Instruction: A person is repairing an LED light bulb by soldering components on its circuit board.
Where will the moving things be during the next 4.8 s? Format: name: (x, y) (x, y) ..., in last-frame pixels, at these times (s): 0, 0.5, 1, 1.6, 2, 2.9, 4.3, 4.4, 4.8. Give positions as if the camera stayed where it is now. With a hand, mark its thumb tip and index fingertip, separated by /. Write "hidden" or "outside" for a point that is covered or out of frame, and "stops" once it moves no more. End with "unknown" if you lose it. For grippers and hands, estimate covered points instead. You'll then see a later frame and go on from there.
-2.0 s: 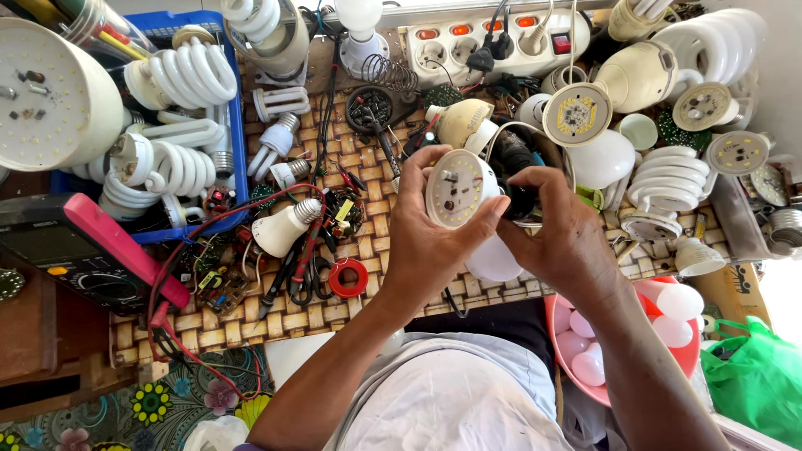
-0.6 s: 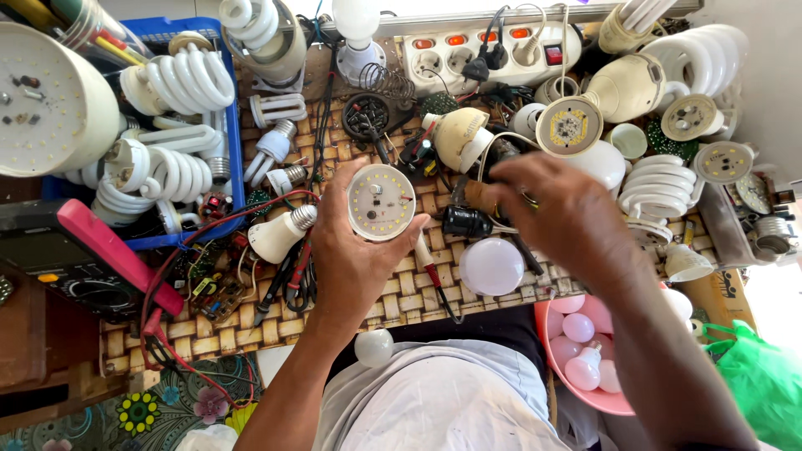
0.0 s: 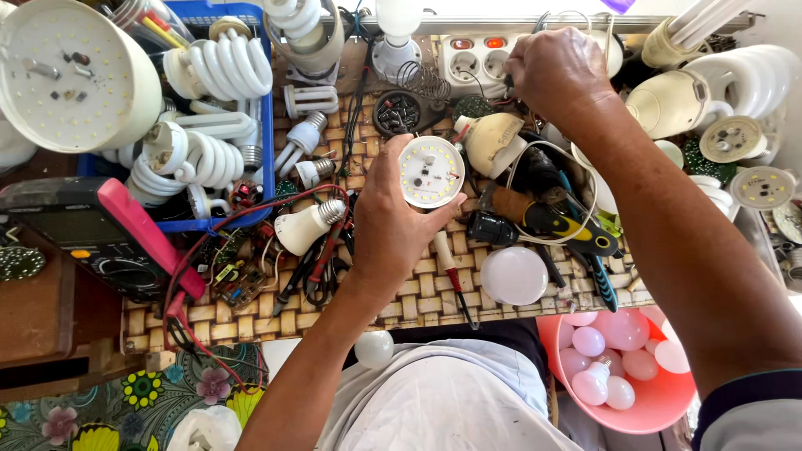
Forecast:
white LED bulb with exposed circuit board: (430, 172) (457, 160) (418, 191) (420, 214) (326, 206) (287, 235) (255, 231) (261, 232) (252, 234)
black power plug: (524, 71) (521, 69) (510, 66) (498, 63) stops
left hand: (460, 199)/(409, 140) (485, 188)/(439, 124) (452, 218)/(398, 155) (452, 238)/(397, 180) (378, 222)/(296, 173) (338, 243)/(247, 204) (310, 238)/(216, 204) (313, 237)/(225, 204) (304, 239)/(213, 208)
right hand: (508, 62)/(516, 69) (511, 52)/(512, 57) (497, 46)/(515, 47) (493, 63)/(509, 63) unknown

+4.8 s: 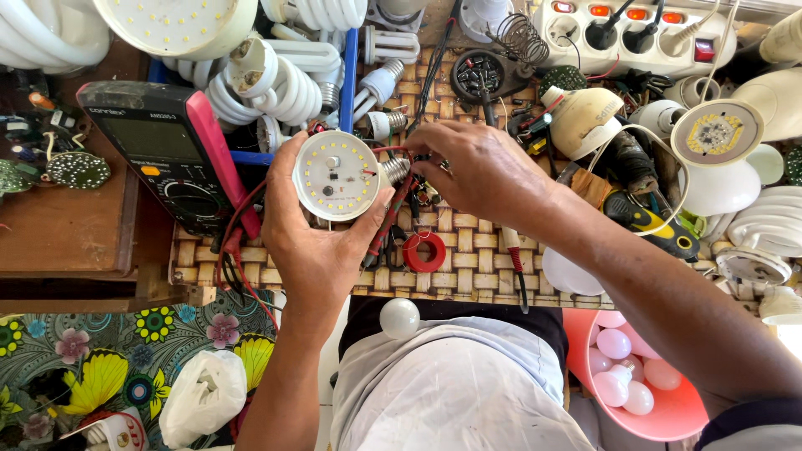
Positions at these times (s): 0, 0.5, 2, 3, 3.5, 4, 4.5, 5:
white LED bulb with exposed circuit board: (336, 175) (320, 177) (337, 181) (336, 179) (337, 178) (349, 183) (369, 179) (374, 171)
black test lead wire: hidden hidden hidden hidden hidden (444, 151) (453, 132) (443, 134)
left hand: (386, 190)/(302, 140) (372, 192)/(284, 142) (384, 203)/(310, 147) (380, 194)/(307, 149) (383, 195)/(309, 149) (397, 202)/(321, 150) (420, 192)/(331, 144) (419, 183)/(336, 138)
right hand: (412, 165)/(410, 143) (411, 157)/(403, 150) (381, 141)/(385, 149) (401, 150)/(391, 158) (412, 138)/(400, 150) (451, 156)/(440, 154) (460, 141)/(457, 126) (458, 132)/(441, 122)

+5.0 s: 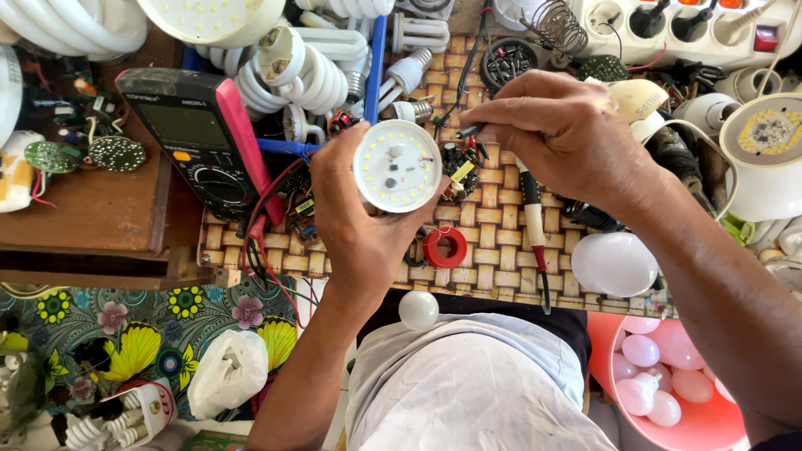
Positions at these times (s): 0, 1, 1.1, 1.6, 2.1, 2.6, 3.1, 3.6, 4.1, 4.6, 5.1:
white LED bulb with exposed circuit board: (397, 165) (436, 205) (443, 203) (444, 193) (445, 181) (458, 185) (422, 170) (423, 175) (433, 190) (449, 204) (446, 196)
black test lead wire: (470, 129) (529, 130) (527, 130) (515, 133) (498, 127) (502, 123) (506, 141) (492, 155) (504, 138) (500, 124) (479, 137)
left hand: (443, 178)/(361, 131) (490, 239)/(420, 161) (496, 240)/(430, 158) (458, 194)/(443, 153) (487, 213)/(433, 145) (508, 217)/(450, 151) (423, 202)/(409, 128) (452, 209)/(399, 132) (453, 213)/(411, 162) (449, 206)/(428, 174) (444, 200)/(428, 167)
right hand: (485, 127)/(468, 116) (534, 119)/(514, 113) (529, 117)/(513, 109) (509, 106)/(496, 100) (501, 105)/(489, 91) (511, 100)/(498, 86) (515, 120)/(497, 105) (500, 135)/(484, 126) (514, 116)/(505, 100) (501, 94)/(483, 87) (489, 114)/(459, 114)

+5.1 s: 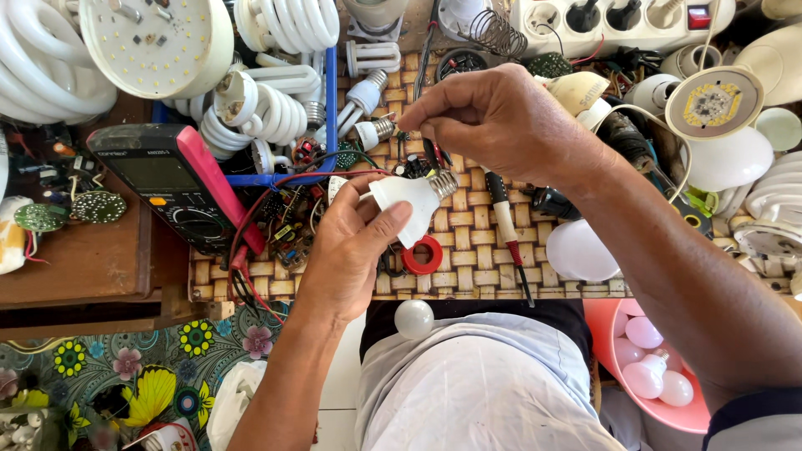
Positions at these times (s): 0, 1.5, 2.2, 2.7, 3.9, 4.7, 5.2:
white LED bulb with exposed circuit board: (409, 204) (385, 139) (391, 142) (387, 144) (387, 151) (377, 146) (382, 146)
black test lead wire: (427, 145) (415, 119) (414, 120) (413, 120) (411, 123) (412, 135) (418, 137)
left hand: (404, 209)/(389, 179) (402, 148)/(376, 110) (418, 124)/(392, 109) (417, 125)/(395, 117) (416, 134)/(392, 126) (417, 138)/(374, 111) (418, 138)/(380, 119)
right hand: (432, 123)/(405, 127) (428, 127)/(427, 119) (427, 141)/(427, 134) (425, 143)/(425, 136) (424, 151)/(425, 144) (423, 152)/(425, 148) (425, 154)/(427, 150)

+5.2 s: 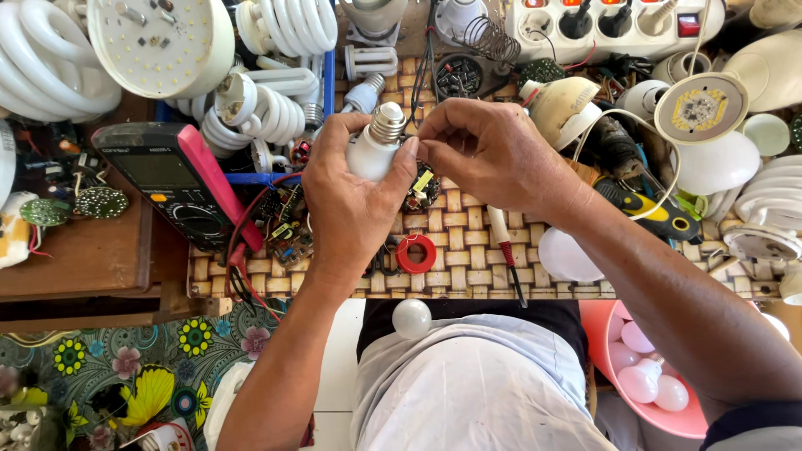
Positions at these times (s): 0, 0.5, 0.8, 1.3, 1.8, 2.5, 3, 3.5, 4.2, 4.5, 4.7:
white LED bulb with exposed circuit board: (376, 147) (375, 145) (376, 147) (360, 129) (331, 108) (326, 101) (341, 109) (354, 111) (360, 114) stops
black test lead wire: (411, 138) (410, 135) (411, 135) (406, 123) (384, 90) (376, 87) (391, 103) (402, 114) (405, 122) stops
black test lead wire: hidden hidden hidden hidden (420, 128) (414, 132) (435, 79) (408, 54) (403, 67) stops
left hand: (411, 139)/(375, 120) (409, 139)/(380, 128) (408, 142)/(383, 133) (395, 119)/(365, 122) (366, 91)/(335, 100) (360, 88)/(330, 95) (378, 102)/(349, 104) (391, 111)/(361, 109) (392, 117)/(364, 110) stops
right hand: (418, 155)/(420, 150) (419, 156)/(421, 151) (416, 154)/(419, 153) (419, 123)/(415, 103) (423, 129)/(412, 131) (420, 130)/(415, 124) (442, 78)/(444, 79) (414, 54)/(414, 50) (419, 55)/(412, 55) stops

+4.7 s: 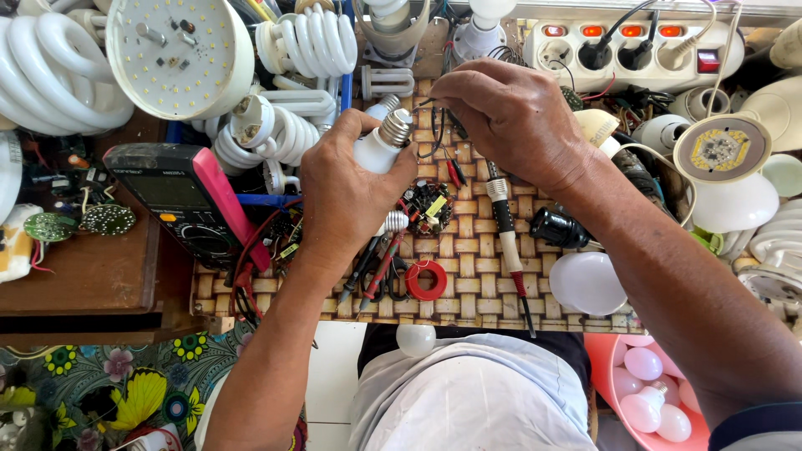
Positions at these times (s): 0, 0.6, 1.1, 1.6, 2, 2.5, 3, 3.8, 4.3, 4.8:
white LED bulb with exposed circuit board: (381, 144) (380, 146) (380, 146) (379, 135) (379, 135) (378, 140) (382, 145) (372, 141) (376, 124) (375, 124)
black test lead wire: (426, 154) (426, 156) (427, 157) (427, 155) (427, 158) (427, 158) (427, 159) (419, 151) (426, 123) (426, 124)
black test lead wire: (429, 100) (425, 105) (426, 105) (435, 114) (425, 121) (435, 104) (428, 110) (439, 97) (435, 84) (437, 90)
left hand: (411, 149)/(385, 140) (408, 151)/(384, 144) (407, 151)/(383, 144) (411, 140)/(380, 134) (412, 140)/(380, 136) (408, 145)/(379, 137) (410, 151)/(381, 142) (408, 142)/(375, 141) (410, 110)/(384, 122) (408, 110)/(385, 123)
right hand: (444, 90)/(434, 91) (444, 94)/(432, 94) (446, 94)/(436, 94) (449, 108)/(441, 105) (439, 112)/(434, 115) (448, 101)/(445, 97) (447, 98)/(438, 98) (445, 97)/(447, 94) (437, 93)/(440, 101) (436, 96)/(443, 101)

